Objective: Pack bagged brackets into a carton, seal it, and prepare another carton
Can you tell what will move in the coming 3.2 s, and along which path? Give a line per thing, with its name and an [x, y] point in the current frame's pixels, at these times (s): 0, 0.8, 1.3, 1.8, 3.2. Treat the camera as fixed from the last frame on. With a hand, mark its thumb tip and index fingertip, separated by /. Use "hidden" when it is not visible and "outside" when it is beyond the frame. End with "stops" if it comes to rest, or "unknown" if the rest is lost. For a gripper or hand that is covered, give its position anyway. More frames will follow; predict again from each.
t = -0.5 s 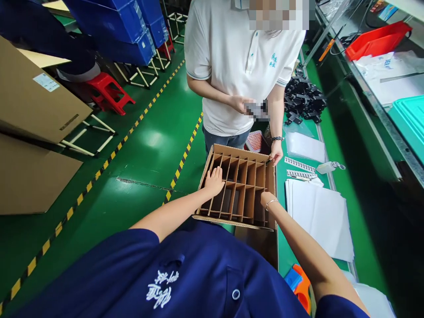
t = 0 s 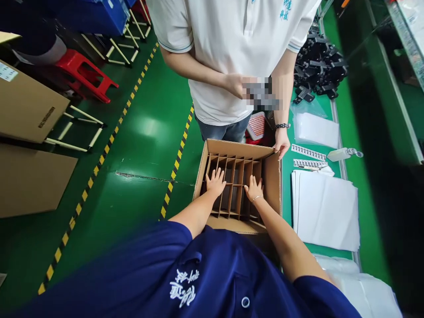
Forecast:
cardboard divider grid: [233, 186] [227, 184] [230, 185] [217, 204] [220, 168]
open brown carton: [238, 188] [238, 188] [238, 188] [238, 188] [229, 189]
left hand: [226, 180]/[225, 170] [228, 184]/[228, 175] [234, 180]/[233, 175] [195, 183]/[205, 174] [243, 154]/[241, 154]
right hand: [247, 183]/[252, 174] [235, 183]/[242, 176] [238, 178]/[242, 172] [237, 239]/[235, 226] [193, 188]/[198, 181]

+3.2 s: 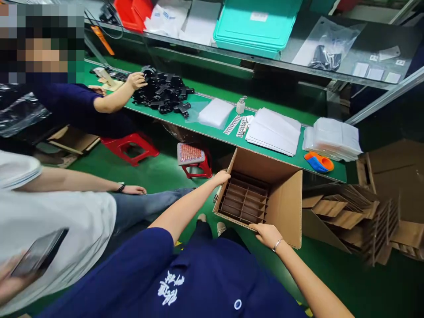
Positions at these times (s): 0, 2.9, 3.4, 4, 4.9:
open brown carton: [260, 196] [220, 116] stops
strip of labels: [232, 125] [232, 125] [232, 125] [232, 125] [240, 129]
left hand: [232, 175]/[229, 176] [193, 121]/[198, 121] stops

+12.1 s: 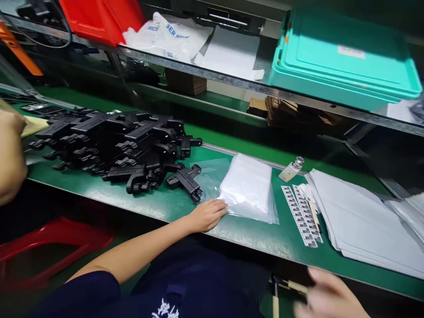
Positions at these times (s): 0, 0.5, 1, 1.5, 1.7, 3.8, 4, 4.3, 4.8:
open brown carton: hidden [384, 308] [384, 308] [384, 308] [384, 308] [384, 308] [384, 308] outside outside
loose clear plastic bag: [212, 179] [209, 172] [282, 201] hidden hidden hidden hidden hidden hidden
left hand: [219, 217]/[228, 213] [189, 186]/[194, 181] [217, 186]/[223, 180] [233, 189]/[235, 180] [231, 184]/[230, 174] unknown

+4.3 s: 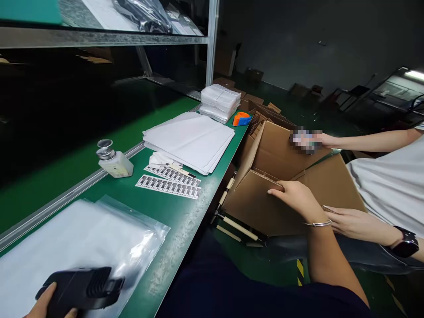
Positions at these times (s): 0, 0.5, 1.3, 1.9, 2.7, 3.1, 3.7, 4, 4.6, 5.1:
cardboard divider grid: hidden [271, 187] [276, 192] [286, 188] [287, 181] [282, 187] [274, 195] [274, 202] [275, 194] [274, 195]
open brown carton: [288, 184] [298, 185] [302, 186] [295, 186] [300, 185] [302, 188] [299, 190] [301, 193] [296, 197] [302, 189]
right hand: [270, 189]/[277, 192] [263, 205]/[267, 209] [294, 215]/[298, 220] [361, 201]/[343, 206] [315, 202]/[319, 205] [297, 209]/[299, 211] [289, 225]/[285, 223] [288, 233]/[282, 230] [259, 260]/[254, 242] [279, 220]/[279, 221]

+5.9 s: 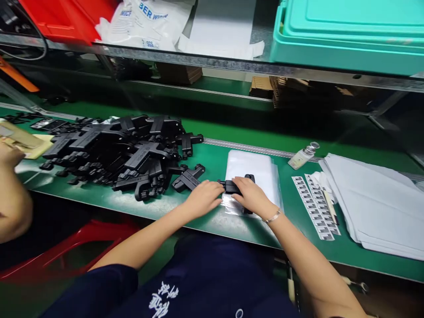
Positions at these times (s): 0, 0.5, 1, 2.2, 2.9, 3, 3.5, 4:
black plastic bracket: [237, 187] [274, 175] [255, 173] [257, 191] [252, 192] [249, 190] [233, 193] [236, 192]
black plastic bracket: [189, 178] [188, 169] [184, 178] [195, 179] [202, 163] stops
left hand: [221, 202]/[223, 195] [199, 188]/[205, 183] [220, 182]/[220, 180] [198, 190]/[204, 183] [235, 173]/[235, 166] [237, 175]/[240, 171] [226, 175]/[228, 175] [226, 177]/[226, 174]
right hand: [233, 194]/[230, 181] [278, 160]/[284, 149] [268, 163]/[273, 155] [270, 185]/[266, 185] [269, 190]/[266, 190] [265, 190]/[262, 189] [257, 189]/[254, 188] [260, 188]/[255, 188]

